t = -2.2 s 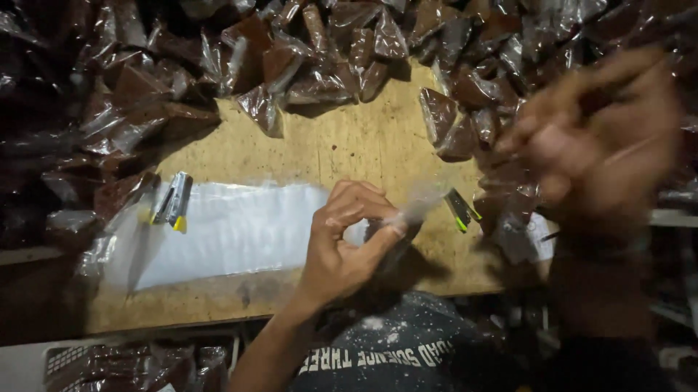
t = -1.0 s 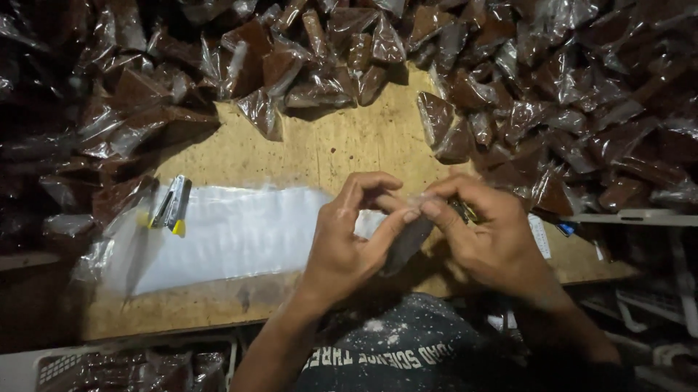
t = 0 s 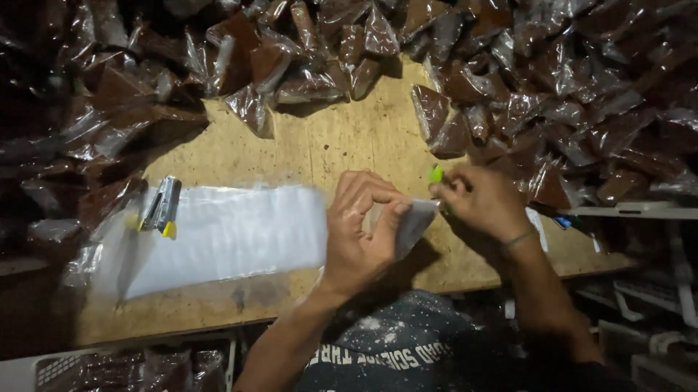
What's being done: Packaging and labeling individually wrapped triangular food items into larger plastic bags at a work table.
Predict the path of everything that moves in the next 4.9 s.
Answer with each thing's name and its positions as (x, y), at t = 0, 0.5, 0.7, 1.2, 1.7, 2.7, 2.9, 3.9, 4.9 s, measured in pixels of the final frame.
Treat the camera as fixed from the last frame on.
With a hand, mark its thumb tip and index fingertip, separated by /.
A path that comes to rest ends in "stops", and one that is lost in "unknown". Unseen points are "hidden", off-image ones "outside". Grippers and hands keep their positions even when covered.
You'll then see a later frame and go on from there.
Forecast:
filled clear plastic bag: (410, 224) (440, 226) (439, 229) (361, 267) hidden hidden hidden hidden hidden
green and black stapler: (447, 187) (502, 201) (499, 195) (459, 157) (427, 181) (454, 194) stops
long clear plastic bag: hidden hidden hidden hidden hidden (252, 230) (270, 226) (289, 190) (278, 172)
left hand: (405, 201)/(406, 207) (447, 208)/(445, 207) (452, 213)/(445, 209) (352, 238)/(354, 245) (296, 293)/(285, 290) (244, 227)/(220, 213) (220, 225)/(187, 207) (366, 236)/(358, 236) (353, 223)/(353, 214)
right hand: (437, 193)/(449, 186) (514, 166)/(491, 182) (495, 157)/(479, 193) (434, 146)/(437, 158) (400, 187)/(411, 175) (300, 217)/(298, 210) (347, 205)/(342, 196) (365, 206)/(357, 170) (334, 128)/(333, 109)

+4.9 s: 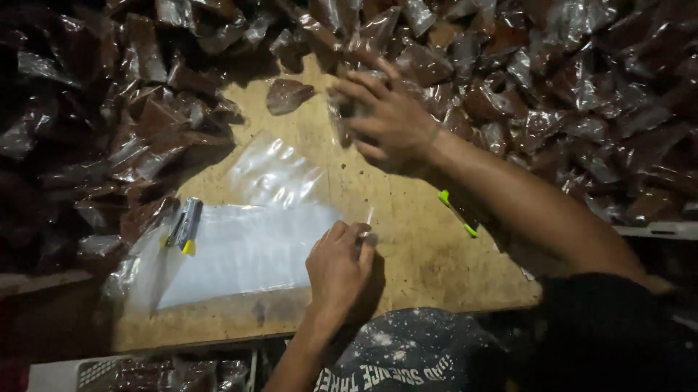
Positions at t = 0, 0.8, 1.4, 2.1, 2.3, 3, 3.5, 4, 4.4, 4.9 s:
long clear plastic bag: (297, 191) (316, 203) (294, 189) (297, 186) (298, 190) (300, 187) (306, 183) (311, 178) (305, 177) (307, 184)
wrapped brown triangle: hidden hidden (391, 172) (404, 220) (404, 219) (400, 224) (400, 224) (391, 223) (388, 201) (403, 226)
wrapped brown triangle: hidden hidden (364, 134) (396, 171) (396, 171) (396, 170) (441, 197) (406, 225) (397, 194) (419, 229)
wrapped brown triangle: hidden (343, 109) (329, 107) stops
left hand: (368, 240)/(369, 230) (399, 299)/(397, 288) (357, 271)/(377, 242) (365, 264)/(372, 243) (368, 270)/(378, 250) (375, 264)/(378, 253) (374, 254)/(380, 245) (390, 257)/(397, 238) (372, 257)/(380, 226) (385, 253)/(389, 208)
right hand: (349, 148)/(348, 130) (335, 162)/(334, 136) (378, 123)/(392, 115) (418, 230)/(393, 221) (425, 221)/(404, 209) (380, 191)/(390, 166) (447, 212)/(447, 175) (405, 231)/(409, 205) (399, 212)/(395, 186) (399, 248)/(418, 206)

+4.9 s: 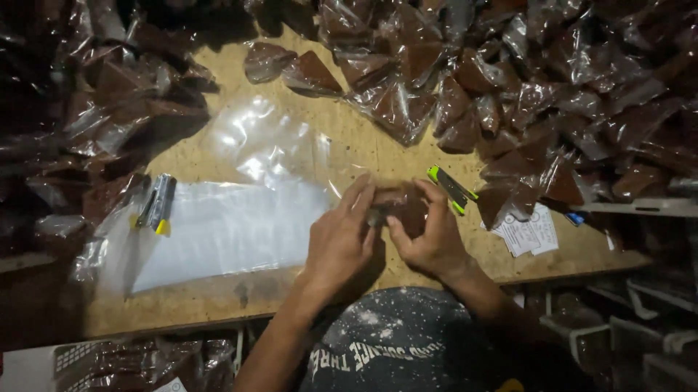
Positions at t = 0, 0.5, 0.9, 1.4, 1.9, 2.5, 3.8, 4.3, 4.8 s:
long clear plastic bag: (289, 158) (300, 160) (313, 145) (322, 141) (317, 141) (317, 141) (330, 158) (327, 151) (324, 150)
wrapped brown triangle: (390, 204) (355, 196) (344, 175) hidden hidden hidden hidden hidden hidden
wrapped brown triangle: (407, 207) (371, 203) (358, 182) hidden hidden hidden hidden hidden hidden
wrapped brown triangle: hidden hidden hidden hidden (333, 220) (357, 222) (373, 235) (353, 195) hidden
wrapped brown triangle: hidden hidden hidden hidden hidden (375, 231) (386, 228) (370, 196) hidden
left hand: (372, 231)/(377, 185) (380, 229)/(396, 200) (378, 224)/(372, 199) (366, 205)/(354, 175) (309, 202)/(342, 163) (346, 203)/(358, 146) (350, 231)/(317, 201) (365, 218)/(331, 158) (375, 208)/(385, 182)
right hand: (387, 226)/(407, 183) (376, 215)/(392, 179) (370, 194)/(363, 174) (393, 141)/(395, 130) (438, 88)/(397, 54) (383, 239)/(374, 197) (388, 245)/(391, 225) (365, 213)/(364, 209) (371, 189)/(379, 161)

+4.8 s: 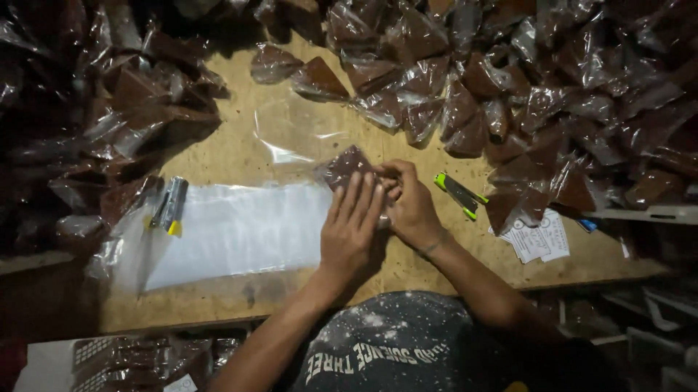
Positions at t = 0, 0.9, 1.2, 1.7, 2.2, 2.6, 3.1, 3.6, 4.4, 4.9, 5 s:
wrapped brown triangle: hidden (354, 191) (346, 205) (344, 222) (383, 245) (403, 231) (391, 236) (397, 226) (403, 248) (388, 226) hidden
wrapped brown triangle: (318, 81) (318, 81) (310, 77) (374, 212) (401, 238) (412, 223) (405, 229) (410, 228) (416, 240) (398, 227) hidden
left hand: (380, 214)/(389, 187) (359, 209)/(342, 173) (335, 204)/(339, 183) (341, 189)/(363, 199) (356, 204)/(366, 236) (375, 235)/(380, 231) (363, 228)/(366, 213) (372, 226)/(378, 214) (374, 226)/(372, 218) (375, 250)/(378, 201) (376, 241)/(385, 203)
right hand: (377, 194)/(385, 167) (358, 170)/(349, 134) (303, 90)/(309, 66) (389, 215)/(364, 175) (396, 261)/(385, 214) (401, 249)/(413, 218) (399, 251)/(424, 209) (392, 239)/(410, 204) (409, 276)/(401, 230) (383, 236)/(377, 219) (386, 229)/(377, 211)

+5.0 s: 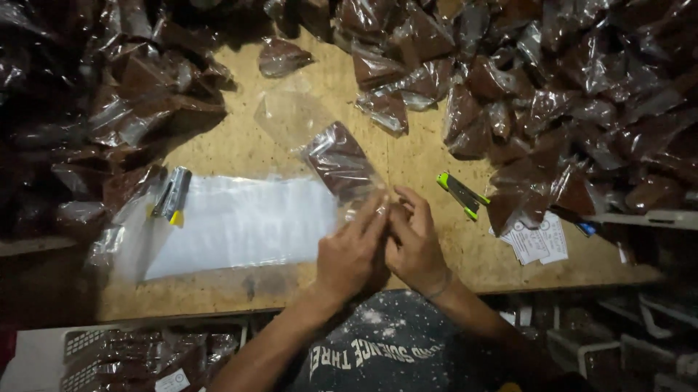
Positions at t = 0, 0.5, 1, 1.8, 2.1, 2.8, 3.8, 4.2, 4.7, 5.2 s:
long clear plastic bag: (334, 157) (342, 156) (323, 126) (317, 130) (317, 130) (317, 130) (325, 148) (328, 152) (321, 155) (326, 148)
wrapped brown triangle: (384, 111) (384, 111) (376, 105) (341, 196) (351, 197) (350, 201) (405, 224) (360, 234) (351, 195) hidden
wrapped brown triangle: hidden hidden hidden (383, 187) (403, 207) (423, 180) (414, 215) (374, 227) (364, 201) hidden
left hand: (377, 234)/(388, 195) (384, 244)/(393, 221) (360, 211)/(356, 175) (330, 189)/(344, 172) (362, 196)/(361, 183) (323, 190)/(358, 183) (366, 217)/(351, 201) (331, 230)/(309, 203) (360, 225)/(350, 201) (370, 218)/(367, 205)
right hand: (387, 222)/(379, 204) (383, 203)/(387, 189) (383, 130)/(386, 98) (365, 219)/(348, 159) (393, 233)/(383, 166) (421, 203)/(415, 172) (414, 239)/(420, 203) (377, 250)/(378, 224) (363, 223)/(360, 212) (401, 220)/(389, 193)

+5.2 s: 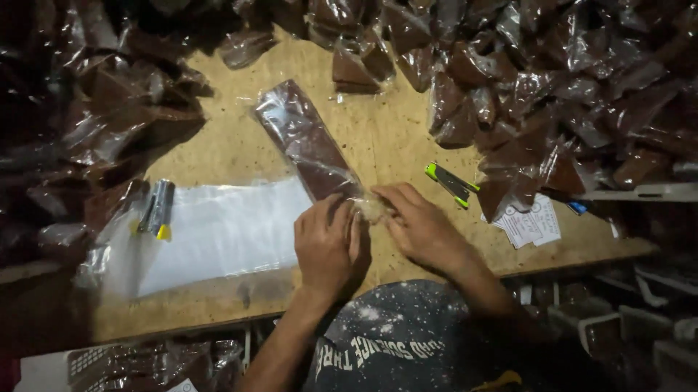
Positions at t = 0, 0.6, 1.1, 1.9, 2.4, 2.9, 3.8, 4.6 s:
long clear plastic bag: (310, 149) (308, 154) (305, 154) (313, 162) (331, 193) (333, 184) (324, 160) (318, 152)
white printed paper label: hidden (528, 233) (545, 211) (355, 219) (351, 208) (342, 182) (331, 163) (321, 150)
white printed paper label: hidden hidden (538, 220) (479, 222) (479, 222) (479, 222) hidden hidden
left hand: (360, 217)/(356, 204) (357, 225)/(355, 210) (349, 233)/(347, 223) (380, 255)/(378, 251) (315, 182)/(294, 149) (342, 184)/(314, 152) (343, 174)/(321, 137) (345, 183)/(340, 160)
right hand: (392, 217)/(377, 191) (536, 232)/(545, 240) (567, 224)/(573, 217) (363, 230)/(371, 227) (355, 222)/(376, 194) (353, 214)/(371, 190) (401, 177)/(402, 164) (360, 181)/(346, 162)

